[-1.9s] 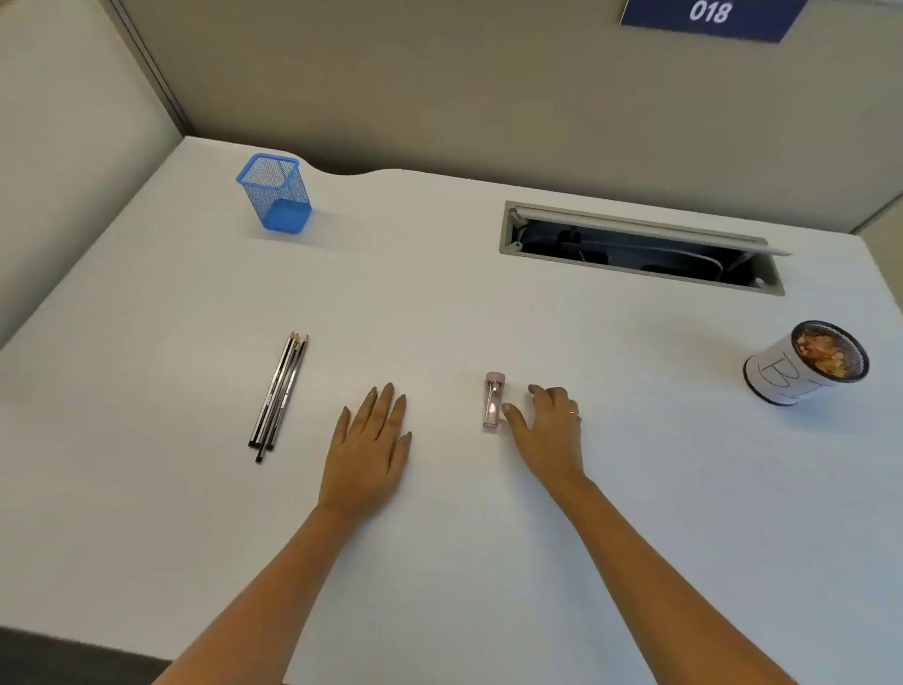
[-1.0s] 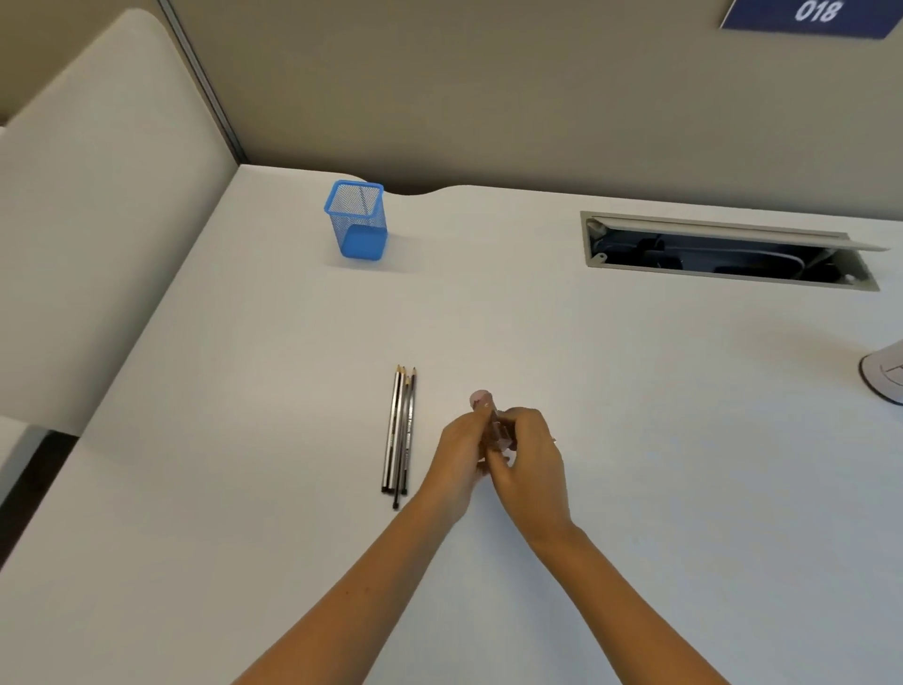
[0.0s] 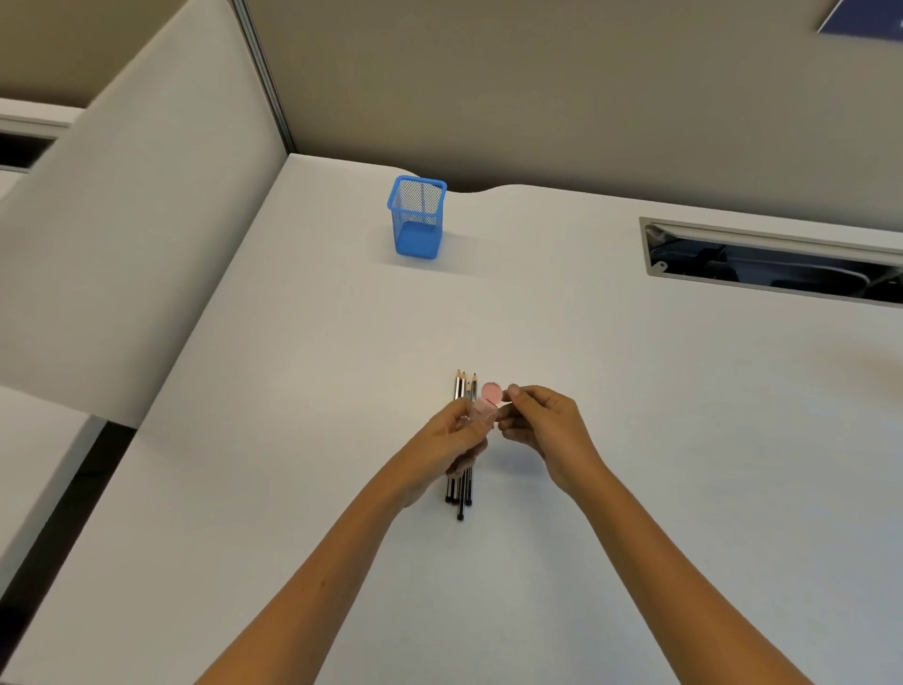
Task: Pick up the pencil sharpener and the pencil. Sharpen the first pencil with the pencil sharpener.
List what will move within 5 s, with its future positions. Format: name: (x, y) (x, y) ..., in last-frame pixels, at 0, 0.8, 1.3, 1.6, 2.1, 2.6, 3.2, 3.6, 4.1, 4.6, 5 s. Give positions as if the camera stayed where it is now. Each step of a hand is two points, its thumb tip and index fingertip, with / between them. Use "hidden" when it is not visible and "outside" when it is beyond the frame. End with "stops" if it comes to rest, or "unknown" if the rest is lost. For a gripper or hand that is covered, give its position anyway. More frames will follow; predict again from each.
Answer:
pink pencil sharpener: (478, 417) (424, 418) (460, 409) (522, 407) (610, 428) (652, 433) (682, 435) (680, 426) (692, 404) (695, 437) (702, 416)
black and silver pencil: (471, 441) (468, 439) (537, 408) (619, 419) (689, 436) (729, 447) (761, 425) (758, 436) (757, 418) (768, 419) (778, 429)
left hand: (494, 410)/(485, 428) (428, 404)/(444, 418) (470, 399)/(469, 415) (537, 405)/(537, 407) (638, 426)/(629, 432) (682, 441)/(667, 437) (715, 411)/(709, 452) (712, 412)/(689, 436) (723, 416)/(698, 410) (735, 424)/(739, 456) (736, 428)/(700, 424)
right hand: (510, 392)/(498, 401) (460, 439)/(481, 456) (553, 424)/(548, 416) (647, 434)/(641, 419) (742, 454)/(732, 432) (770, 456)/(763, 466) (809, 430)/(801, 431) (781, 454)/(785, 444) (786, 417)/(789, 443) (807, 421)/(798, 415) (799, 420)/(800, 448)

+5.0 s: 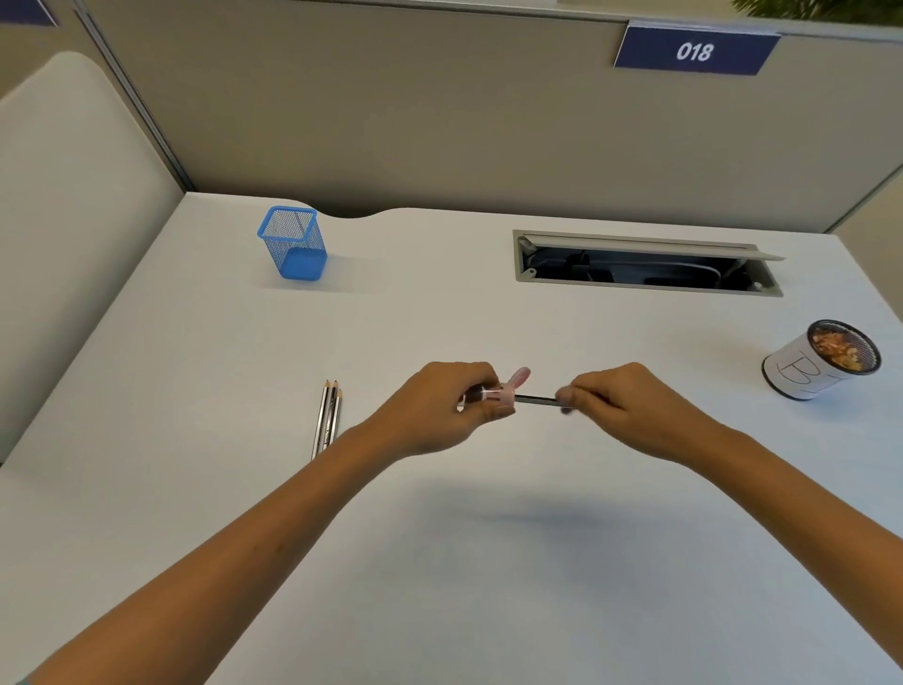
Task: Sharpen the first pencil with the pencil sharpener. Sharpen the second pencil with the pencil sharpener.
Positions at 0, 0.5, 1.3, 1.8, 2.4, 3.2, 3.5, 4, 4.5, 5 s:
pink pencil sharpener: (490, 397) (500, 400) (525, 395) (551, 417) (519, 421) (459, 421) (457, 431) (456, 435) (388, 417) (340, 423)
black and silver pencil: (559, 403) (570, 401) (615, 396) (620, 400) (587, 431) (591, 446) (560, 441) (545, 441) stops
black and silver pencil: (334, 424) (334, 424) (334, 424) (334, 424) (334, 424) (334, 424) (334, 424) (334, 424) (334, 424) (390, 434)
black and silver pencil: (330, 421) (330, 421) (330, 421) (330, 421) (330, 421) (330, 421) (330, 421) (330, 421) (330, 421) (338, 398)
black and silver pencil: (320, 424) (320, 424) (320, 424) (320, 424) (320, 424) (320, 424) (320, 424) (320, 424) (320, 424) (333, 397)
left hand: (510, 403)/(489, 404) (518, 407)/(501, 407) (539, 386)/(538, 409) (566, 393)/(585, 438) (530, 427)/(528, 414) (469, 427)/(464, 414) (463, 426)/(458, 430) (460, 436)/(456, 418) (396, 416)/(399, 406) (343, 427)/(347, 414)
right hand: (559, 391)/(569, 416) (576, 393)/(580, 410) (632, 402)/(617, 397) (639, 397)/(635, 387) (583, 418)/(607, 457) (586, 443)/(578, 458) (559, 438)/(556, 440) (542, 437)/(547, 433) (491, 412)/(498, 403) (344, 441)/(346, 446)

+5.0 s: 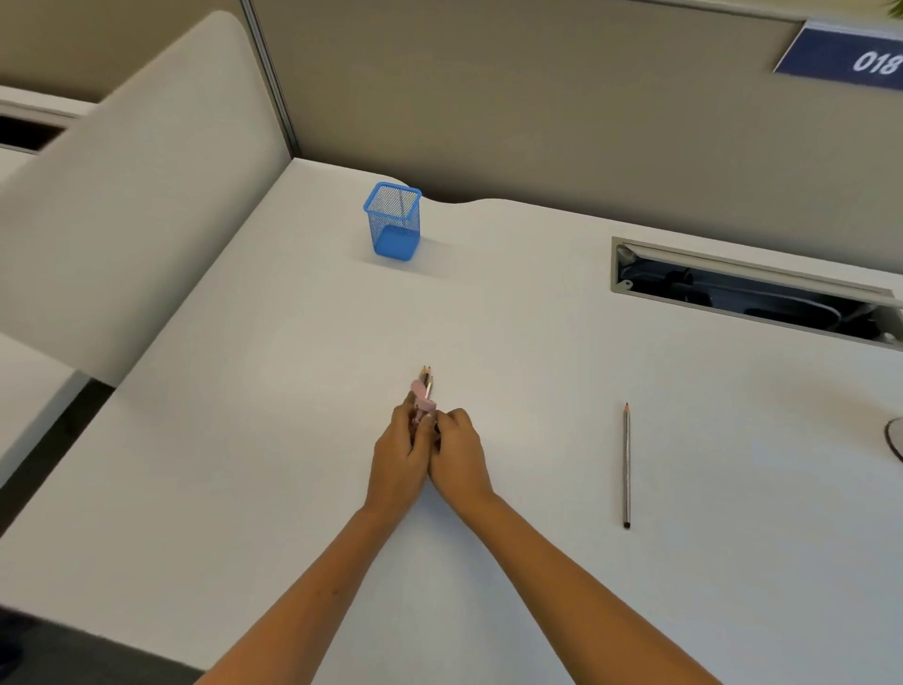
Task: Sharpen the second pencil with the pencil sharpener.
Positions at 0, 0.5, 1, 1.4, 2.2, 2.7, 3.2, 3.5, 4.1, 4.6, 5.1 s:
pink pencil sharpener: (423, 408) (517, 422) (514, 431) (505, 445) (570, 452) (609, 440) (615, 440) (599, 440) (567, 433) (544, 427) (604, 449)
black and silver pencil: (472, 442) (524, 449) (548, 461) (555, 463) (653, 464) (704, 477) (711, 468) (695, 480) (647, 474) (669, 476) (703, 471)
black and silver pencil: (427, 384) (529, 400) (542, 445) stops
black and silver pencil: (422, 381) (516, 445) (535, 453) stops
left hand: (428, 413)/(430, 400) (522, 422)/(528, 435) (520, 431)/(526, 435) (511, 447)/(512, 434) (586, 445)/(584, 465) (616, 457)/(616, 445) (640, 440)/(626, 458) (619, 447)/(605, 452) (574, 449)/(571, 436) (564, 432)/(548, 439) (630, 429)/(632, 466)
right hand: (424, 426)/(424, 432) (520, 430)/(516, 434) (533, 447)/(551, 446) (546, 444)/(554, 443) (694, 478)/(652, 449) (706, 468)/(711, 506) (713, 463)/(722, 475) (681, 488)/(687, 475) (655, 458)/(660, 497) (681, 479)/(672, 482) (723, 475)/(716, 464)

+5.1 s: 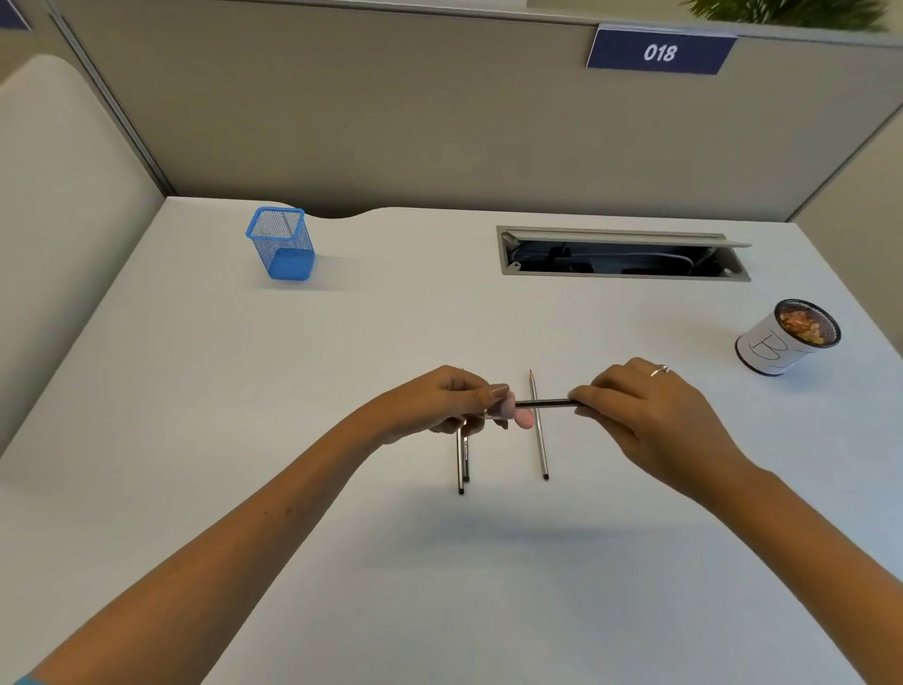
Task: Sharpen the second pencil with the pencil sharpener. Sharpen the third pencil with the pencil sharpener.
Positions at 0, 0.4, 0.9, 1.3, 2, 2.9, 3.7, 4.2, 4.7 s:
pink pencil sharpener: (492, 407) (523, 410) (463, 393) (429, 407) (429, 420) (423, 413) (486, 400) (491, 424) (490, 428)
black and silver pencil: (564, 403) (598, 415) (620, 407) (571, 424) (561, 424) stops
black and silver pencil: (467, 434) (467, 434) (467, 434) (467, 434) (467, 434) (480, 414) (562, 404) (559, 421) (555, 406)
left hand: (508, 384)/(519, 416) (540, 419)/(528, 412) (477, 399)/(472, 385) (435, 407)/(427, 409) (436, 418)/(418, 394) (432, 411)/(430, 400) (499, 394)/(495, 410) (507, 423)/(495, 435) (503, 400)/(500, 443)
right hand: (589, 404)/(582, 397) (598, 408)/(598, 424) (617, 407)/(609, 421) (565, 419)/(565, 429) (560, 400)/(565, 397) (473, 418)/(481, 430) (600, 403)/(598, 396) (583, 410)/(584, 416) (578, 402)/(577, 398)

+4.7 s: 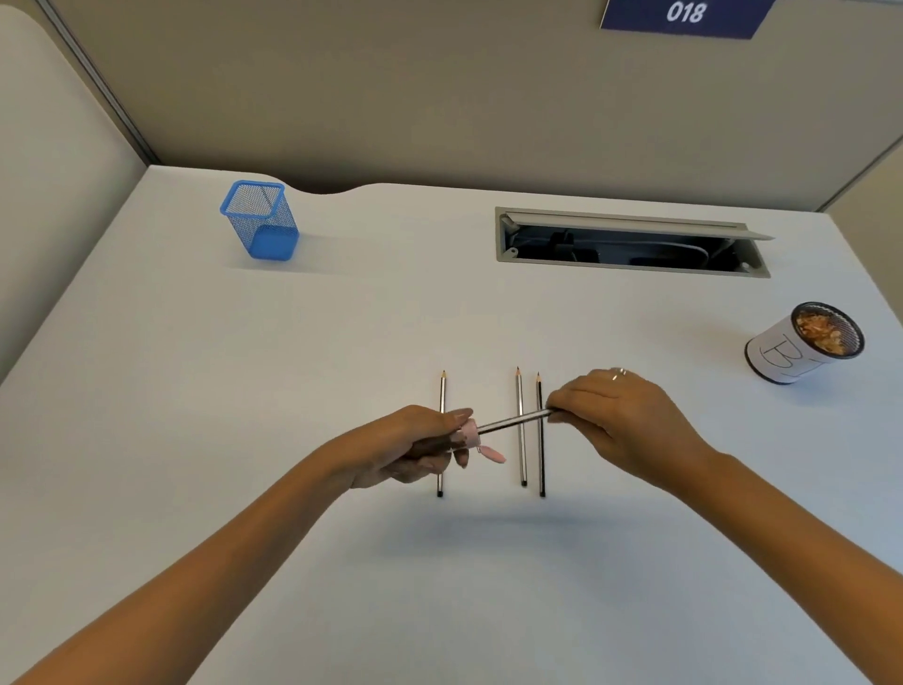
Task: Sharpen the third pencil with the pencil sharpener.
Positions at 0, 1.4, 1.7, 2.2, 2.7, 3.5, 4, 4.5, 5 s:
pink pencil sharpener: (456, 438) (445, 399) (464, 407) (461, 400) (472, 411) (470, 412) (481, 428) (479, 426) (407, 405)
black and silver pencil: (531, 417) (563, 414) (557, 411) (550, 394) (544, 412) (568, 422) (554, 417) (551, 442) (568, 426)
left hand: (472, 409)/(466, 455) (456, 414)/(443, 403) (473, 392)/(466, 419) (473, 370)/(487, 410) (489, 412)/(474, 420) (479, 408)/(474, 424) (496, 405)/(502, 440) (485, 437)/(485, 420) (415, 411)/(407, 417)
right hand: (555, 415)/(554, 410) (573, 410)/(574, 436) (572, 417)/(567, 418) (579, 391)/(574, 381) (555, 408)/(555, 412) (580, 424)/(575, 432) (580, 414)/(574, 409) (559, 430)/(574, 468) (571, 423)/(564, 432)

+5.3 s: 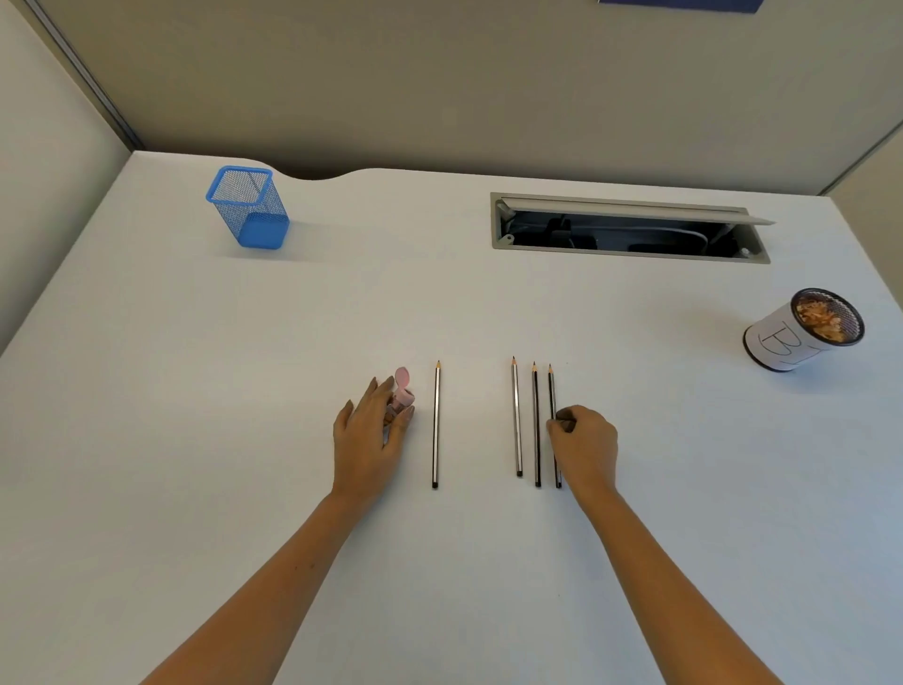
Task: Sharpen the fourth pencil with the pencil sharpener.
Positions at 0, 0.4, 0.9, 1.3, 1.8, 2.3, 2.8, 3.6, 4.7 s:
pink pencil sharpener: (399, 404) (399, 408) (399, 408) (400, 402) (416, 424) (427, 440) (445, 461) (524, 439) (559, 421)
black and silver pencil: (436, 424) (436, 424) (437, 426) (466, 416) (489, 443) (485, 479) (517, 472) (621, 446) (686, 441)
left hand: (404, 408)/(398, 390) (406, 409)/(398, 386) (406, 412)/(393, 384) (404, 409)/(412, 393) (429, 419)/(436, 418) (440, 443)/(428, 446) (471, 447)/(470, 491) (546, 420)/(552, 457) (570, 413)/(561, 432)
right hand: (558, 424)/(554, 427) (542, 406)/(545, 398) (438, 427)/(451, 434) (484, 434)/(483, 420) (551, 449)/(532, 433) (527, 454)/(535, 475) (557, 451)/(556, 443) (622, 437)/(617, 430) (662, 429)/(652, 436)

